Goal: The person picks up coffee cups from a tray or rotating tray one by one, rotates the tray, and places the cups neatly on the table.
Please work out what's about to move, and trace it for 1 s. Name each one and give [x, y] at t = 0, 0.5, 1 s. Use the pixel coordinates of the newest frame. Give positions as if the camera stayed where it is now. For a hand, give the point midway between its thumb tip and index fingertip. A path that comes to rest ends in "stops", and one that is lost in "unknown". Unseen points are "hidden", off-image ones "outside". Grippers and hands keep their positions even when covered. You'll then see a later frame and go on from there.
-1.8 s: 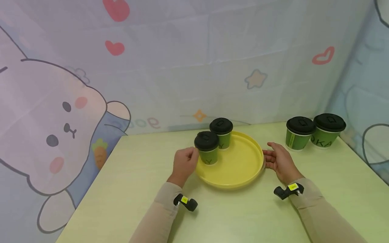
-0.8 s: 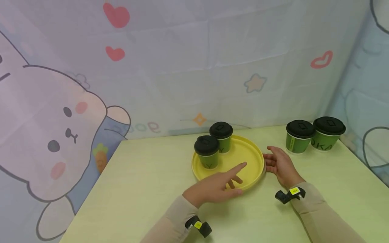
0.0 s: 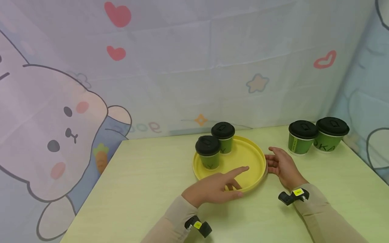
left hand: [242, 178] [238, 178] [233, 180]

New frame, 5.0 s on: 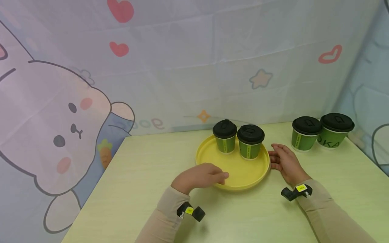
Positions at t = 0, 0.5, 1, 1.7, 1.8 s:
left hand: [223, 176] [203, 145] [194, 145] stops
right hand: [267, 143] [267, 143] [266, 144] [251, 117] [245, 118]

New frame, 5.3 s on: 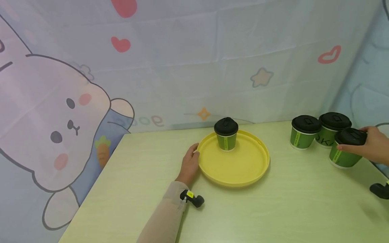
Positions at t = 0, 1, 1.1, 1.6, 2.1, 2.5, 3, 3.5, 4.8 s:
green coffee cup with black lid: [226, 134] [226, 134] [226, 134] [226, 134] [226, 134] [226, 134] [226, 134] [226, 133] [235, 133]
left hand: [197, 145] [196, 144] [196, 144] [197, 144] [197, 145] [197, 143] [241, 155] [264, 166] [254, 169]
right hand: [342, 137] [306, 117] [297, 120] [277, 136] stops

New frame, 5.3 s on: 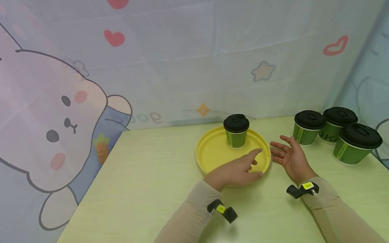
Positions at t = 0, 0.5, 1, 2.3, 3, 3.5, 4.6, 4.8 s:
green coffee cup with black lid: [236, 131] [236, 131] [236, 131] [245, 134] stops
left hand: [258, 159] [263, 159] [264, 162] [254, 166] [191, 127] [196, 137] [198, 140] [198, 140]
right hand: [277, 135] [277, 135] [276, 135] [276, 135] [277, 135] [276, 134] [241, 127] [243, 125]

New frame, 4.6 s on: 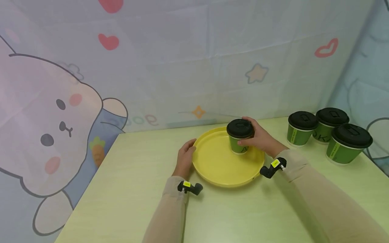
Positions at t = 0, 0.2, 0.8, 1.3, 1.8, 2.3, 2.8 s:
green coffee cup with black lid: [240, 136] [241, 134] [266, 126] [296, 141] [311, 150] [314, 148] [317, 146]
right hand: [237, 128] [238, 126] [262, 120] [291, 132] [305, 140] [308, 139] [311, 139]

